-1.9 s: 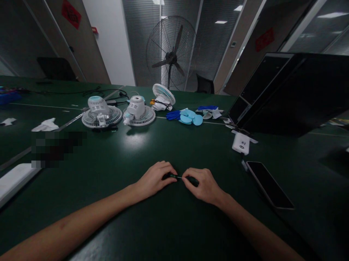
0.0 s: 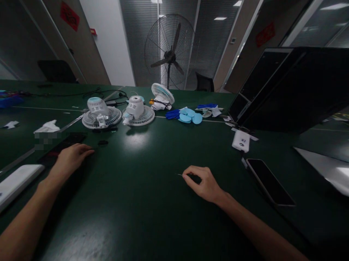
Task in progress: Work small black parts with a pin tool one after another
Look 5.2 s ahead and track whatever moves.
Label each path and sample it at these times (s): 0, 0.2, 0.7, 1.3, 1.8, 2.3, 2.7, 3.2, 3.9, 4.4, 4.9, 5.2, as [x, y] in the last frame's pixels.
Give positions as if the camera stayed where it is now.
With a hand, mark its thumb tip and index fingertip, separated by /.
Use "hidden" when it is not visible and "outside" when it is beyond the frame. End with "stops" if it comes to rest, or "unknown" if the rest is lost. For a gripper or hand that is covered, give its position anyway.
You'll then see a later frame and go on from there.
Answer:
small black plastic part: [103, 143] [103, 143] [103, 143] [103, 143] [103, 143] [103, 143] [103, 143] [105, 144] [170, 174] stops
left hand: [92, 152]/[91, 152] [95, 151]/[93, 147] [93, 143]/[94, 137] [97, 144]/[95, 140] [98, 144]/[96, 140] [105, 143]/[101, 140] [106, 143]/[102, 140] [109, 145]/[106, 143] [176, 179]/[177, 175] stops

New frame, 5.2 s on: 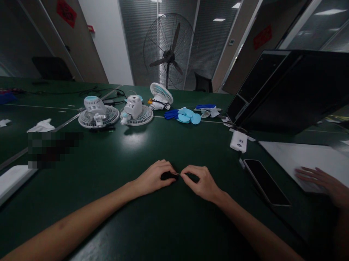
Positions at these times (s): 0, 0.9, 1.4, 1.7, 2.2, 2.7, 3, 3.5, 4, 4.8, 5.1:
small black plastic part: [170, 176] [99, 143] [100, 144] [100, 144] [100, 144] [100, 144] [100, 144] [151, 165] [167, 171] [170, 174] [164, 171]
left hand: [175, 181]/[177, 177] [101, 146]/[100, 141] [95, 149]/[92, 147] [90, 147]/[88, 144] [98, 144]/[98, 140] [101, 145]/[100, 141] [100, 145]/[99, 142] [154, 167]/[157, 164] [172, 176]/[176, 172] [172, 178]/[177, 171] [161, 174]/[169, 167]

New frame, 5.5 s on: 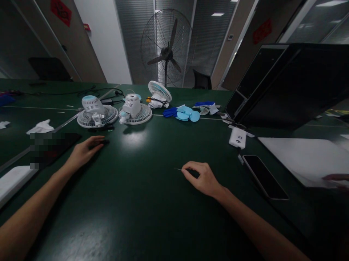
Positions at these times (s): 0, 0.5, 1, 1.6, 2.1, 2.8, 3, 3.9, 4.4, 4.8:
small black plastic part: [104, 142] [86, 141] [93, 143] [101, 143] stops
left hand: [105, 146]/[104, 139] [84, 146]/[85, 138] [88, 146]/[89, 141] [94, 145]/[94, 142] [92, 143]/[91, 141] [90, 142]/[89, 140] [95, 141]/[94, 138] [100, 144]/[100, 141] stops

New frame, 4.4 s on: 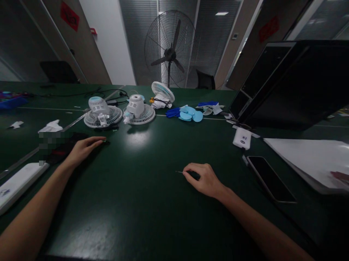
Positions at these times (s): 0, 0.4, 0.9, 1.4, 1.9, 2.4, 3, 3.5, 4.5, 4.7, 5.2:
small black plastic part: [105, 141] [106, 143] [161, 164] [177, 169] [173, 169] [173, 170] [174, 172] [126, 144] [97, 144] [97, 142] [100, 139]
left hand: [104, 143]/[104, 139] [103, 144]/[103, 141] [160, 165]/[162, 165] [177, 172]/[181, 169] [178, 174]/[180, 170] [177, 175]/[181, 171] [176, 177]/[181, 172] [125, 147]/[128, 143] [96, 146]/[94, 145] [96, 145]/[94, 145] [96, 139]/[95, 137]
right hand: [185, 175]/[183, 175] [185, 174]/[182, 174] [186, 173]/[184, 174] [191, 170]/[188, 171] [190, 173]/[188, 174] [188, 173]/[186, 174] [187, 169]/[185, 171] [190, 170]/[187, 171] stops

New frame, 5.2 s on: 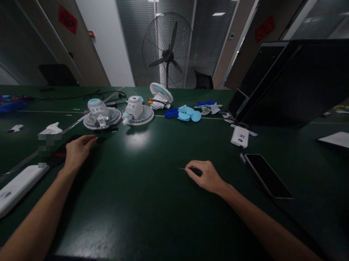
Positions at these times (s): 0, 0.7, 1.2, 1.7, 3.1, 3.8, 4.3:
small black plastic part: [100, 140] [100, 140] [100, 140] [100, 140] [169, 168] [168, 169] [142, 153]
left hand: [96, 140]/[95, 138] [102, 140]/[101, 138] [101, 140]/[98, 139] [101, 140]/[98, 139] [173, 172]/[174, 169] [173, 174]/[174, 170] [139, 155]/[144, 152]
right hand: [187, 171]/[185, 171] [187, 172]/[185, 172] [187, 172]/[185, 172] [187, 172]/[185, 172] [185, 171]/[183, 172] [180, 171]/[179, 171] [185, 169]/[182, 170]

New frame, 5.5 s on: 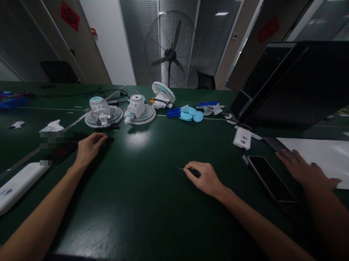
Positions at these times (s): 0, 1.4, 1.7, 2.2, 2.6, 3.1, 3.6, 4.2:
small black plastic part: [109, 138] [132, 147] [168, 167] [170, 168] [170, 168] [170, 169] [171, 169] [123, 146]
left hand: [107, 139]/[105, 137] [134, 149]/[133, 147] [172, 171]/[173, 168] [176, 174]/[178, 171] [177, 175]/[179, 171] [176, 175]/[177, 171] [177, 175]/[176, 171] [126, 148]/[127, 146]

